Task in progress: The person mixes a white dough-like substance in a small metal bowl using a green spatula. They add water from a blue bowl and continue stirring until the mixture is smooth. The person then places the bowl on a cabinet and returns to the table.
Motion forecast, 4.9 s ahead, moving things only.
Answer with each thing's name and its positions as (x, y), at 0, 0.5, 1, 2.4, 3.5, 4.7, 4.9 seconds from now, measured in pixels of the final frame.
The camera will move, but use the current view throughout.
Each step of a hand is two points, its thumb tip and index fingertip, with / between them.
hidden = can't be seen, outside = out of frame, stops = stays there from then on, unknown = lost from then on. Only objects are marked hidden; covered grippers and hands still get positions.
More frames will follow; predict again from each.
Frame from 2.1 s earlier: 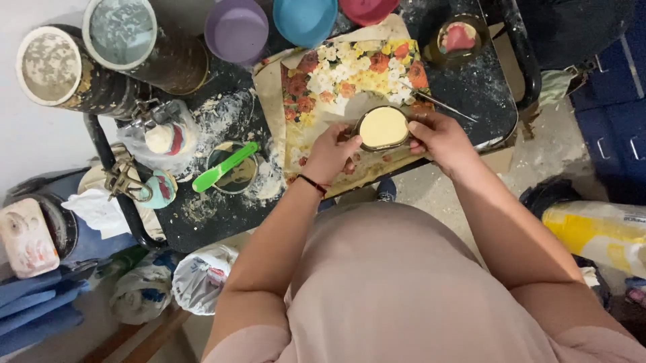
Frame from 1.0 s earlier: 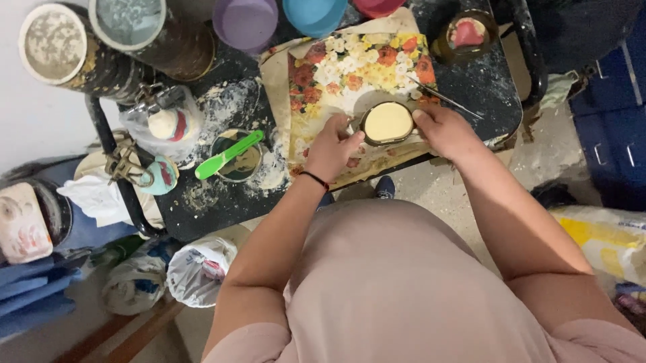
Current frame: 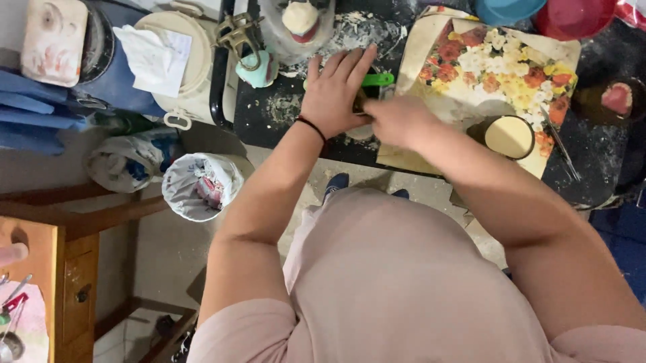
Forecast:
metal flask filled with cream plaster: (505, 137) (505, 137) (505, 137) outside outside hidden hidden
left hand: (374, 117)/(373, 49) (377, 114)/(376, 49) (375, 122)/(377, 54) (463, 280)/(456, 234) outside outside outside
right hand: (373, 122)/(375, 129) (379, 131)/(368, 97) (496, 131)/(496, 79) outside outside outside outside

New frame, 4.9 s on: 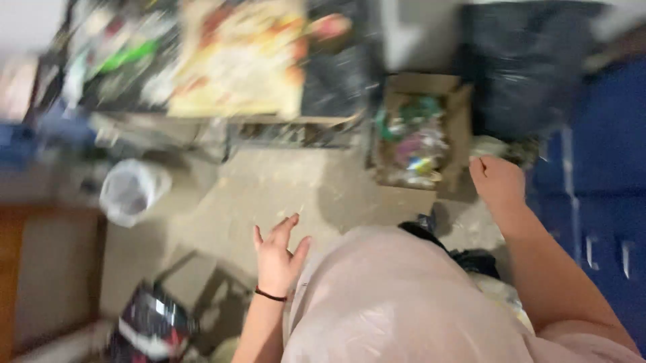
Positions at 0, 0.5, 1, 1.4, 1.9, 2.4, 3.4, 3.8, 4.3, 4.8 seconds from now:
metal flask with pink denture: (328, 30) (328, 30) (183, 154) (171, 203) (185, 196) stops
green spatula: (128, 55) (128, 55) (128, 55) (128, 55) outside (15, 208) (55, 235) (74, 234) outside outside
small metal mixing bowl: (136, 69) (136, 69) (136, 69) (136, 69) (136, 69) (141, 224) (37, 261) stops
left hand: (309, 238)/(297, 216) (182, 357)/(172, 344) outside (115, 326)/(89, 316) (41, 314)/(29, 292) outside/(48, 236) outside outside outside outside
right hand: (475, 158)/(480, 181) (285, 102)/(278, 42) (219, 170)/(191, 125) (197, 218)/(161, 187) (65, 224)/(28, 222) (91, 223)/(92, 227) (104, 258)/(106, 250) (111, 263)/(111, 254) outside outside

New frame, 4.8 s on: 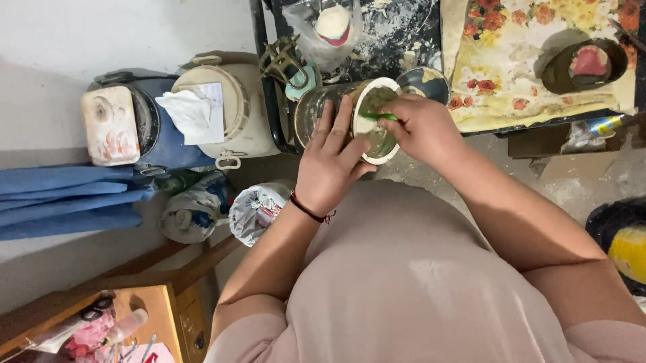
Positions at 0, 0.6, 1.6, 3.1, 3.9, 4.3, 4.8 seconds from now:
green spatula: (382, 117) (389, 125) (472, 93) (477, 85) (413, 121) (388, 135) (416, 114)
white-rimmed canister of cream powder: (350, 119) (352, 116) (358, 109) (359, 109) (354, 117) (356, 117) (359, 113)
left hand: (379, 163)/(366, 140) (381, 163)/(366, 143) (385, 156)/(365, 135) (390, 155)/(365, 138) (401, 161)/(378, 146) (400, 158)/(378, 143) (400, 153)/(375, 136)
right hand: (380, 122)/(378, 111) (413, 114)/(409, 111) (497, 115)/(493, 100) (523, 73)/(516, 85) (383, 126)/(385, 121) (404, 128)/(400, 125) (454, 106)/(448, 102)

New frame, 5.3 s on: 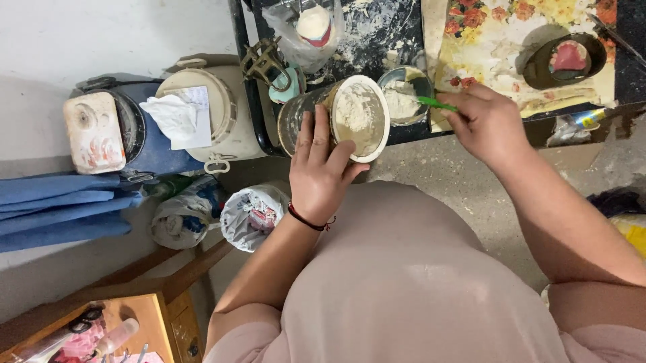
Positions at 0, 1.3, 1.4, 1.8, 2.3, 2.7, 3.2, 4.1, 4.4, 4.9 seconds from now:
green spatula: (428, 101) (368, 141) (369, 139) (388, 125) (441, 87) (431, 105) (429, 104) (401, 100) stops
white-rimmed canister of cream powder: (337, 120) (339, 124) (339, 122) (339, 121) (335, 118) (333, 120) (321, 133) outside outside outside
left hand: (368, 164)/(347, 149) (383, 162)/(363, 150) (383, 161)/(361, 149) (384, 158)/(358, 146) (367, 161)/(345, 145) (365, 164)/(343, 150) (336, 179)/(310, 168) outside outside outside
right hand: (443, 113)/(439, 98) (375, 134)/(370, 128) (385, 133)/(381, 127) (418, 115)/(413, 112) (469, 85)/(461, 83) (444, 109)/(437, 100) (432, 111)/(434, 101) (413, 93)/(407, 71) (401, 91)/(414, 96) (452, 22)/(464, 5)

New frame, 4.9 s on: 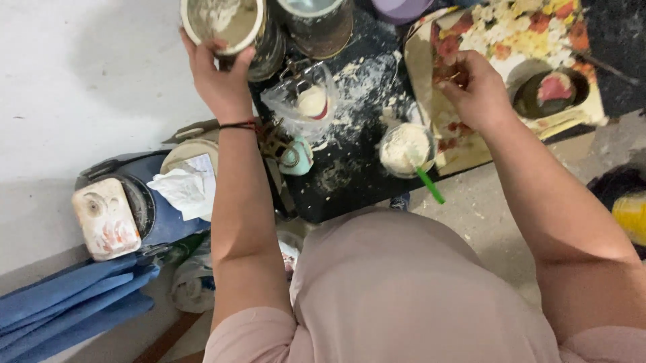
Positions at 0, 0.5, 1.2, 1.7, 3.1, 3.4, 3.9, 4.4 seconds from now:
white-rimmed canister of cream powder: (235, 28) (254, 58) stops
blue plastic bowl: hidden outside (480, 70) (464, 126) (460, 119) (483, 80) outside hidden
left hand: (251, 47)/(228, 50) (281, 86)/(244, 64) (382, 151)/(382, 132) (378, 145)/(379, 122) (374, 175)/(370, 152) (386, 169)/(389, 148) (379, 161)/(385, 162) (365, 166)/(366, 157)
right hand: (443, 84)/(451, 67) (462, 13)/outside (483, 115)/(504, 101) (470, 167)/(486, 151) (471, 155)/(483, 143) (492, 116)/(510, 108) outside (432, 138)/(433, 126)

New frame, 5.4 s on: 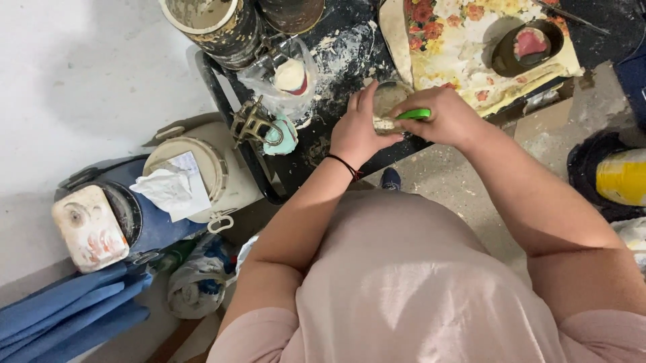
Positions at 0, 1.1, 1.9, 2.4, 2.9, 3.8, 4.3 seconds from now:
green spatula: (409, 115) (405, 101) (420, 107) (424, 106) (421, 103) (416, 92) hidden
small metal mixing bowl: (392, 107) (390, 108) (393, 107) (392, 107) (393, 108) (392, 106) (419, 104)
left hand: (403, 136)/(374, 81) (402, 134)/(375, 85) (401, 130)/(376, 84) (402, 133)/(375, 86) (402, 132)/(376, 87) (370, 115)/(360, 78) (380, 85)/(413, 78)
right hand: (395, 126)/(391, 116) (391, 110)/(386, 105) (406, 121)/(406, 111) (412, 118)/(407, 112) (406, 118)/(406, 111) (433, 95)/(412, 78) (417, 54)/(416, 65)

